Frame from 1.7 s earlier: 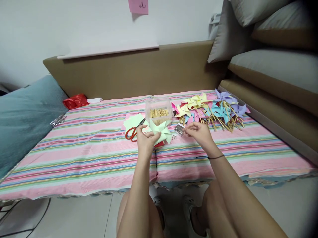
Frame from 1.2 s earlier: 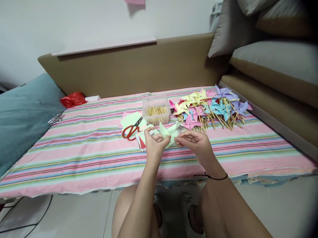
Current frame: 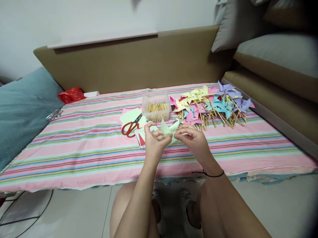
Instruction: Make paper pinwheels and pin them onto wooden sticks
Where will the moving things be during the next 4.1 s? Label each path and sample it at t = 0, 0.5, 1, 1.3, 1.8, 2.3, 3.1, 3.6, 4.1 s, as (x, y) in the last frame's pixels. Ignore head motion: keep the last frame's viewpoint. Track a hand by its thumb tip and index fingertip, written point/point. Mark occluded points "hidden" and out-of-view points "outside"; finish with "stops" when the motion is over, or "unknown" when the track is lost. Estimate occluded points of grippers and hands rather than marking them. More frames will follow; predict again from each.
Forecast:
right hand: (174, 135)/(175, 136) (176, 133)/(183, 128) (176, 133)/(190, 117) (176, 133)/(184, 118) (175, 134)/(185, 127) (174, 135)/(174, 135) stops

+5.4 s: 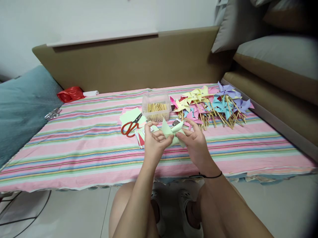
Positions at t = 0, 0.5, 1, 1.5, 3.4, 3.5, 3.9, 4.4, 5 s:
light green paper pinwheel: (172, 131) (172, 132) (172, 132) (172, 132) (119, 127) (118, 127) (120, 124) stops
left hand: (175, 135)/(157, 126) (173, 135)/(157, 127) (173, 136)/(158, 127) (173, 136)/(157, 126) (115, 127)/(111, 125) (111, 129)/(109, 127) (115, 128)/(114, 126) (115, 127)/(114, 125) (116, 122)/(114, 119)

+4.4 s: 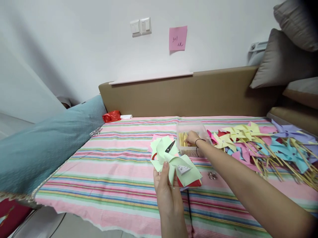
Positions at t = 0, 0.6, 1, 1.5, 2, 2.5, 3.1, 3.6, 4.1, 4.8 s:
light green paper pinwheel: (169, 159) (175, 161) (207, 169) (237, 195) (235, 197) (231, 195) (230, 196) (233, 199) (219, 168) (211, 168)
small metal pin: hidden hidden hidden hidden hidden hidden hidden hidden (220, 168) (211, 168)
wooden stick: hidden (191, 130) (229, 166) (240, 189) (244, 193) (241, 192) (244, 194) (243, 196) (244, 206) (235, 200)
left hand: (165, 161)/(162, 157) (175, 159)/(165, 151) (213, 171)/(191, 154) (234, 187)/(206, 159) (233, 181)/(202, 159) (229, 183)/(198, 159) (229, 183)/(197, 159) (231, 180)/(200, 157) (227, 174)/(201, 156) (221, 170)/(194, 155)
right hand: (183, 141)/(185, 140) (192, 134)/(189, 134) (237, 176)/(230, 181) (249, 196)/(240, 193) (250, 197)/(240, 194) (248, 197)/(238, 193) (251, 199)/(243, 194) (250, 200)/(242, 197) (235, 193)/(229, 193) (229, 195)/(222, 190)

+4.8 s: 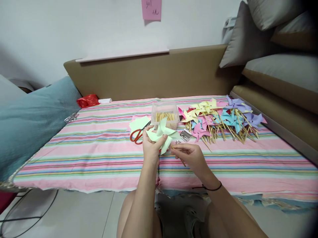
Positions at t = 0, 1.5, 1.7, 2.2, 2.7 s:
light green paper pinwheel: (162, 134) (157, 133) (159, 132) (157, 135) (149, 131)
wooden stick: (175, 153) (171, 156) (172, 155) (171, 151) (167, 147)
left hand: (167, 134)/(152, 127) (159, 131)/(149, 126) (161, 132)/(150, 126) (161, 133)/(146, 128) (154, 130)/(140, 128)
right hand: (172, 150)/(170, 149) (194, 137)/(194, 139) (194, 136)/(193, 138) (169, 155)/(168, 152) (171, 153)/(171, 154)

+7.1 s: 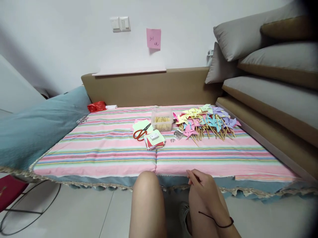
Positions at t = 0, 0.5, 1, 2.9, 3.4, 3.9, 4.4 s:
small white box: (155, 137) (154, 136) (154, 135) hidden (146, 127) (152, 133) (157, 137)
light green paper square with slits: (157, 139) (157, 139) (157, 131) hidden (156, 128) (163, 123) (168, 120)
right hand: (188, 171)/(190, 183) (182, 156)/(185, 159) (164, 137)/(163, 137) unknown

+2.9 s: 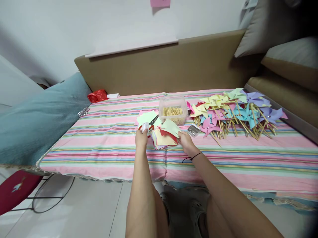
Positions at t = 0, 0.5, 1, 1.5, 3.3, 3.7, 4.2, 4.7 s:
small white box: hidden (152, 122) (159, 129) (165, 134) hidden hidden hidden (164, 132)
light green paper square with slits: hidden (167, 131) (180, 125) (192, 125) (178, 132) (180, 132) (213, 126) (217, 142)

